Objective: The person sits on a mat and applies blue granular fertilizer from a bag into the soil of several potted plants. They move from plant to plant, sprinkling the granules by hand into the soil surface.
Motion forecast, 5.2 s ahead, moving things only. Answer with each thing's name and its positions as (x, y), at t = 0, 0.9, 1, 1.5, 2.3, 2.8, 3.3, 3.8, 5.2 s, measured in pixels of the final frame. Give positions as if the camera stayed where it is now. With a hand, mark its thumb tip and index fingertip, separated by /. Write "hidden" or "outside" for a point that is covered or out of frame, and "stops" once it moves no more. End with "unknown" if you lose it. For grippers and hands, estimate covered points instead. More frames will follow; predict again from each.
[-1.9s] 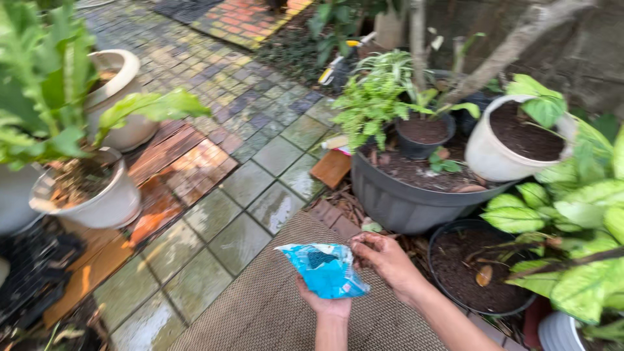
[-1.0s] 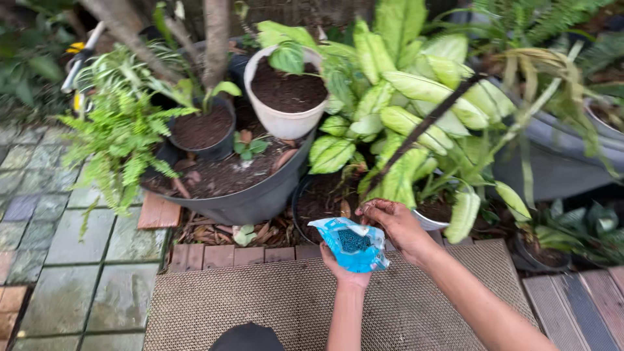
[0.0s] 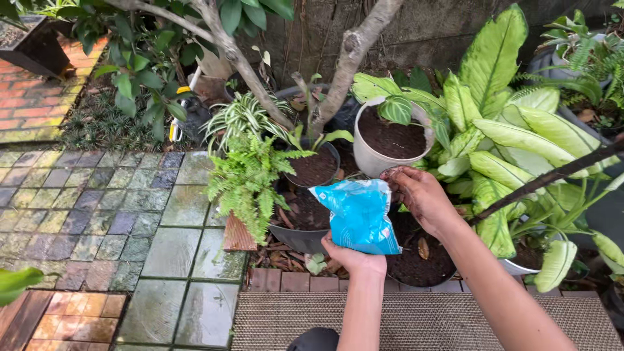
blue plastic fertilizer bag: (359, 215) (286, 240) (284, 238) (293, 223) (298, 214) (302, 207) (300, 202) (299, 201) (304, 185)
left hand: (326, 232)/(342, 212) (258, 254)/(271, 230) (257, 252)/(268, 229) (265, 232)/(278, 211) (269, 223)/(286, 203) (275, 217)/(291, 198) (273, 204)/(287, 187) (276, 202)/(287, 187) (280, 186)/(293, 170)
right hand: (394, 172)/(385, 174) (356, 206)/(341, 197) (352, 211)/(339, 199) (332, 212)/(325, 192) (332, 209)/(320, 190) (335, 199)/(327, 186) (332, 194)/(324, 181) (333, 193)/(318, 176) (338, 181)/(327, 165)

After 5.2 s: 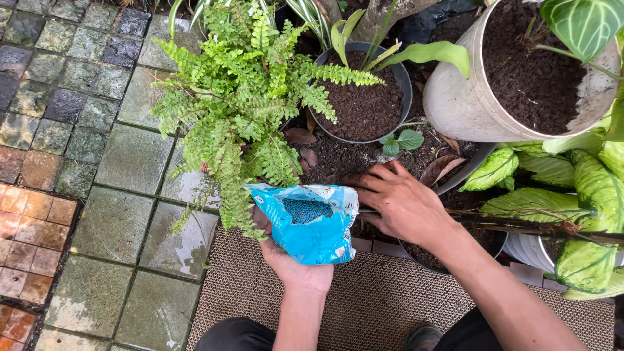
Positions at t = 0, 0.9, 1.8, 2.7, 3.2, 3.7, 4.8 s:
blue plastic fertilizer bag: (308, 222) (363, 229) (531, 335) (566, 339) outside outside outside
left hand: (264, 223)/(287, 192) (320, 212)/(345, 198) (495, 296)/(527, 297) (546, 318)/(577, 316) outside outside outside
right hand: (369, 223)/(352, 193) (421, 218)/(423, 193) outside outside outside outside outside

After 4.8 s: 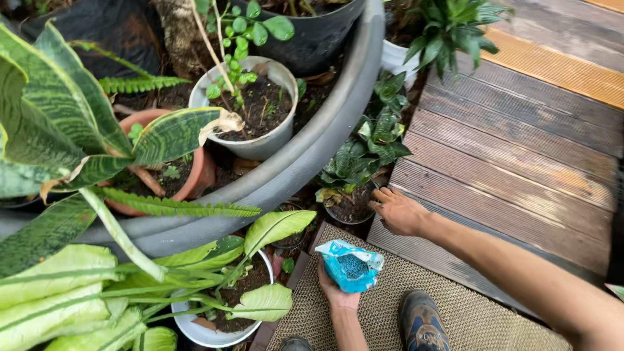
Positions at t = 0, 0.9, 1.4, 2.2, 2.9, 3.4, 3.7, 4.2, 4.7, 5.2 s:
left hand: (318, 262)/(334, 248) (317, 259)/(332, 243) (313, 261)/(327, 247) (310, 263)/(323, 249) (305, 266)/(320, 251) (310, 260)/(324, 246) (309, 261)/(323, 247) (308, 257)/(323, 243) (308, 261)/(322, 247) (304, 264)/(320, 249)
right hand: (386, 219)/(371, 202) (364, 222)/(352, 212) (364, 228)/(346, 215) (364, 221)/(353, 206) (362, 228)/(349, 208) (357, 232)/(355, 209) (358, 233)/(353, 209) (365, 228)/(356, 204) (370, 206)/(354, 202) (376, 228)/(352, 209)

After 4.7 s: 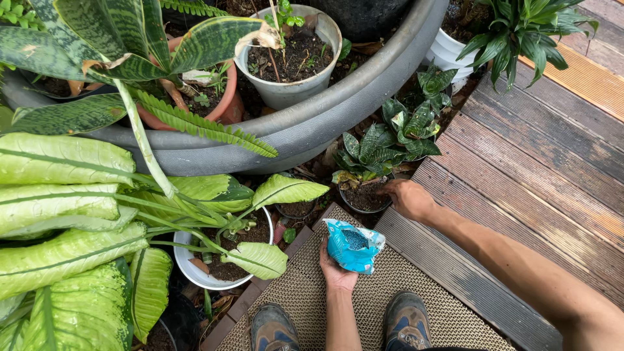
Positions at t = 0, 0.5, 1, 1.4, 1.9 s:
right hand: (394, 196)/(378, 189) (396, 218)/(374, 197) (380, 219)/(372, 192) (370, 224)/(369, 224) (364, 250)/(363, 252)

